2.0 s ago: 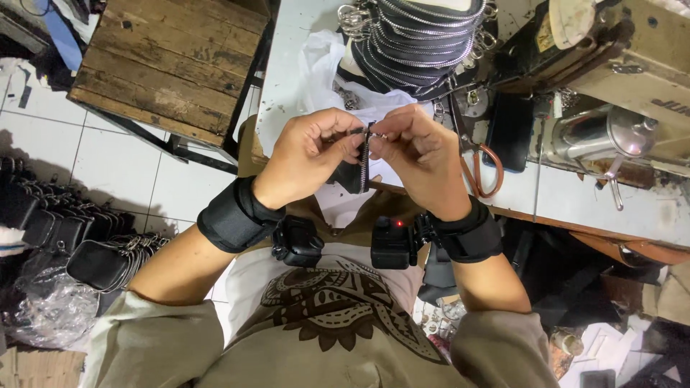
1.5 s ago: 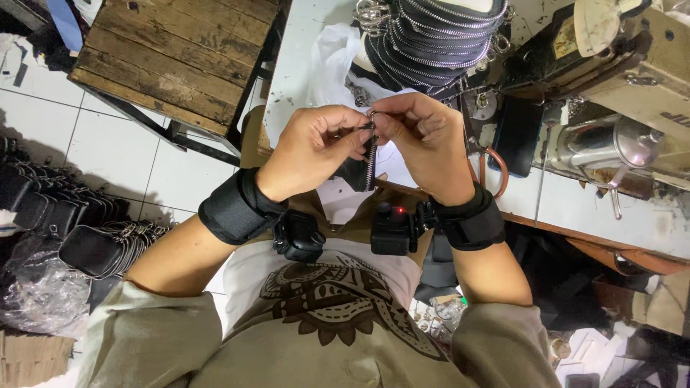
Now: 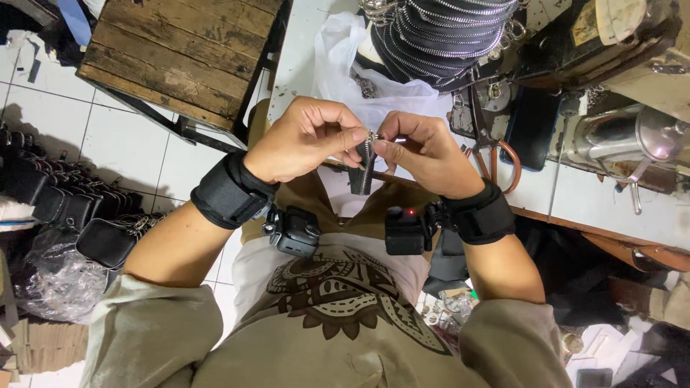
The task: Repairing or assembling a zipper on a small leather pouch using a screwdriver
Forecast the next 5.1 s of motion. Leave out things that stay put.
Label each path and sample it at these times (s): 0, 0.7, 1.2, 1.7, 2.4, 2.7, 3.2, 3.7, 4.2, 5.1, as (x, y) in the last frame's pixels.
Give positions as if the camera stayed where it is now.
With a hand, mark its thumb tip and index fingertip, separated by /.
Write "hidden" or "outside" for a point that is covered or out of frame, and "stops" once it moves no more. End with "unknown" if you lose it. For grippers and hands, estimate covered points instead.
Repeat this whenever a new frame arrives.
black leather zip pouch: (361, 167) (364, 176) (371, 180) (383, 151) (388, 150) (387, 150) (388, 154) (387, 153) (385, 152) (377, 150)
metal zipper slider: (373, 137) (371, 152) (371, 157) (373, 126) (371, 125) (373, 128) (373, 133) (372, 132) (369, 129) (366, 119)
left hand: (365, 134)/(367, 141) (367, 145)/(366, 151) (368, 153)/(365, 159) (372, 119)/(374, 131) (372, 115)/(376, 126) (373, 118)/(375, 130) (376, 124)/(378, 126) (373, 121)/(377, 125) (365, 115)/(370, 123) (382, 129)/(381, 133)
right hand: (376, 144)/(384, 152) (372, 155)/(376, 162) (372, 162)/(379, 166) (377, 144)/(388, 135) (380, 134)/(384, 128) (379, 134)/(382, 129) (377, 138)/(380, 131) (376, 136)/(381, 130) (378, 137)/(381, 131) (375, 132)/(381, 128)

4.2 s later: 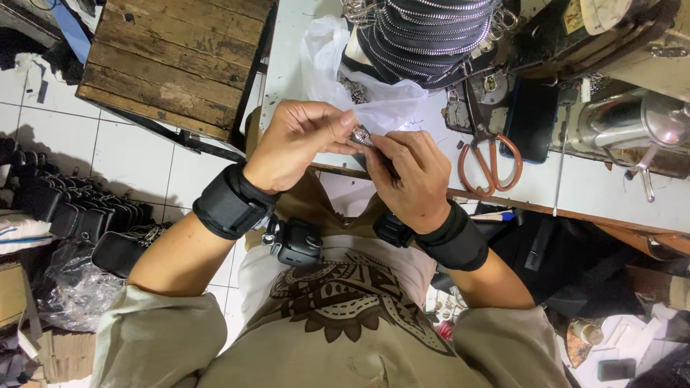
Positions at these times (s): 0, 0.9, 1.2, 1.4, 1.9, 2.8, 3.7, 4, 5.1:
black leather zip pouch: (378, 156) (370, 155) (365, 152) (364, 154) (347, 156) (350, 157) (351, 168) (351, 171) (350, 150)
red-handled screwdriver: (562, 160) (562, 160) (562, 160) (562, 160) (562, 160) (595, 178) (502, 127) (483, 118) (468, 123)
metal zipper slider: (360, 134) (357, 124) (356, 120) (361, 123) (351, 128) (350, 128) (357, 144) (356, 147) (356, 158)
left hand: (355, 121)/(362, 128) (373, 133)/(373, 137) (359, 109)/(361, 121) (363, 115)/(364, 120) (358, 114)/(357, 122) (357, 116)/(352, 127) (358, 129)/(355, 139) (361, 128)/(360, 142) (353, 105)/(348, 114)
right hand: (370, 142)/(372, 135) (367, 137)/(372, 133) (456, 145)/(458, 137) (557, 158)/(558, 153) (568, 184)/(564, 170) (608, 222)/(602, 225) (456, 118)/(465, 121) (446, 110)/(452, 112) (434, 122)/(424, 133)

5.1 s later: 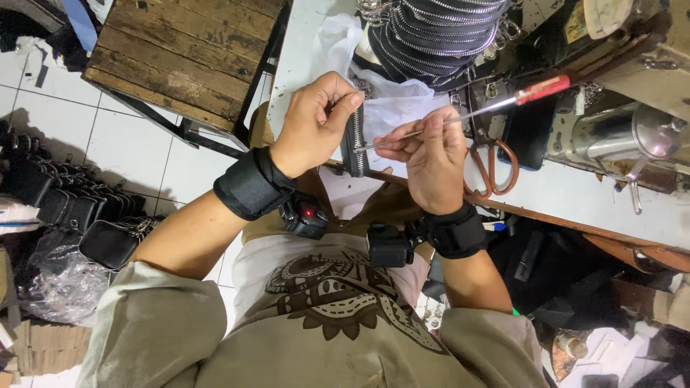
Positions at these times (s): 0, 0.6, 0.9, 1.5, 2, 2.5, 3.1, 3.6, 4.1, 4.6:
black leather zip pouch: (354, 140) (351, 128) (354, 131) (361, 148) (360, 158) (359, 164) (355, 165) (357, 165) (357, 163) (358, 157)
red-handled screwdriver: (469, 115) (471, 122) (469, 123) (368, 85) (364, 79) (336, 146) (319, 153) (324, 159) (323, 153) (482, 82)
left hand: (359, 96)/(353, 106) (365, 171)/(356, 96) (365, 176)/(371, 123) (352, 181)/(370, 141) (349, 179)/(369, 141) (349, 183)/(375, 140) (350, 182)/(374, 137) stops
right hand: (435, 117)/(425, 127) (441, 125)/(425, 134) (451, 124)/(432, 129) (381, 143)/(389, 133) (375, 140)/(383, 135) (380, 158)/(381, 154) (367, 158)/(367, 141) (372, 155)/(368, 141) (375, 154)/(366, 150) (449, 139)/(421, 143)

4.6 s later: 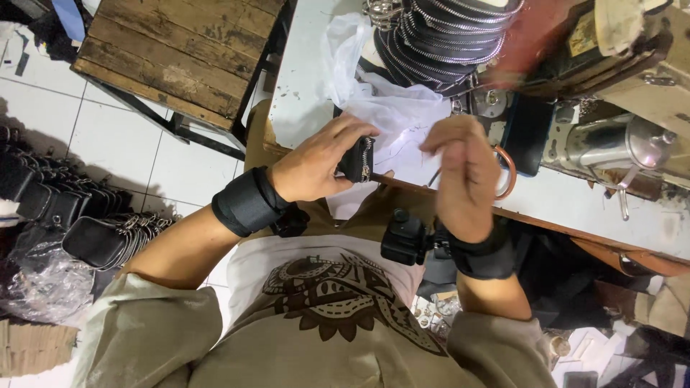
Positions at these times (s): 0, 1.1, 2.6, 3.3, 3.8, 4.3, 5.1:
black leather zip pouch: (358, 156) (359, 164) (365, 146) (373, 161) (368, 158) (370, 166) (369, 174)
red-handled screwdriver: (491, 86) (484, 147) (531, 97) (467, 62) (427, 78) (410, 78) (395, 90)
left hand: (349, 182)/(375, 132) (349, 188)/(379, 136) (360, 175)/(384, 107) (376, 203)/(389, 117) (356, 183)/(382, 134) (357, 183)/(381, 142) (358, 192)/(392, 146)
right hand: (455, 143)/(425, 146) (405, 142)/(396, 141) (459, 140)/(452, 126) (419, 136)/(411, 129) (390, 142)/(391, 125) (381, 156)/(390, 145) (385, 157)/(388, 157)

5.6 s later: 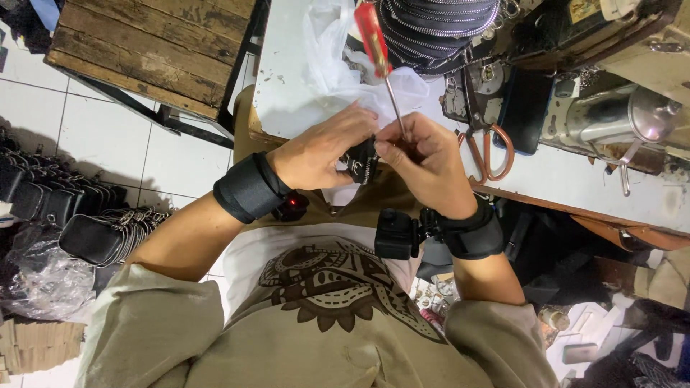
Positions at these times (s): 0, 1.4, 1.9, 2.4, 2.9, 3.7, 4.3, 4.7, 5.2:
black leather zip pouch: (361, 161) (361, 152) (370, 157) (371, 159) (372, 161) (371, 157) (372, 157) (374, 152) (217, 16)
red-handled screwdriver: (387, 80) (349, 164) (552, 155) (548, 149) (548, 157) (550, 175) (496, 175) (521, 174) (528, 122)
left hand: (354, 177)/(386, 129) (357, 163)/(381, 132) (361, 174)/(391, 134) (360, 177)/(390, 139) (361, 178)/(392, 139) (360, 173)/(393, 133) (361, 174)/(394, 131) (366, 173)/(390, 124) outside
right hand: (373, 147)/(377, 136) (369, 157)/(372, 132) (501, 151)/(469, 156) (496, 136)/(458, 153) (491, 146)/(450, 162) (503, 157)/(464, 168) (445, 151)/(410, 159) (452, 148)/(424, 161) (476, 120)/(458, 147)

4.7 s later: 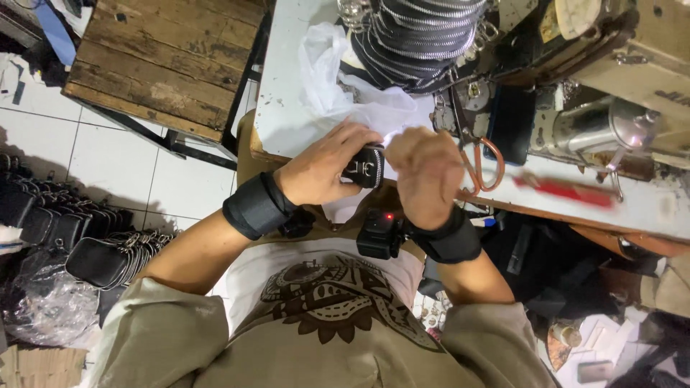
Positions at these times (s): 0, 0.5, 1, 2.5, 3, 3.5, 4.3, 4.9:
black leather zip pouch: (367, 165) (221, 47) (244, 15) hidden hidden hidden outside outside
red-handled screwdriver: (505, 180) (509, 133) (487, 115) (593, 129) (549, 118) (589, 107) (577, 131) (577, 131)
open zip pouch with white lining: hidden outside outside outside outside outside (374, 98) (368, 91)
left hand: (361, 186)/(381, 138) (209, 21)/(207, 29) outside unknown
right hand: (439, 158)/(414, 172) (459, 131)/(445, 158) (453, 110)/(440, 140) (578, 171)/(585, 152) (543, 156)/(546, 132) (578, 129)/(579, 115) (408, 83)/(416, 77) (374, 105)/(389, 108)

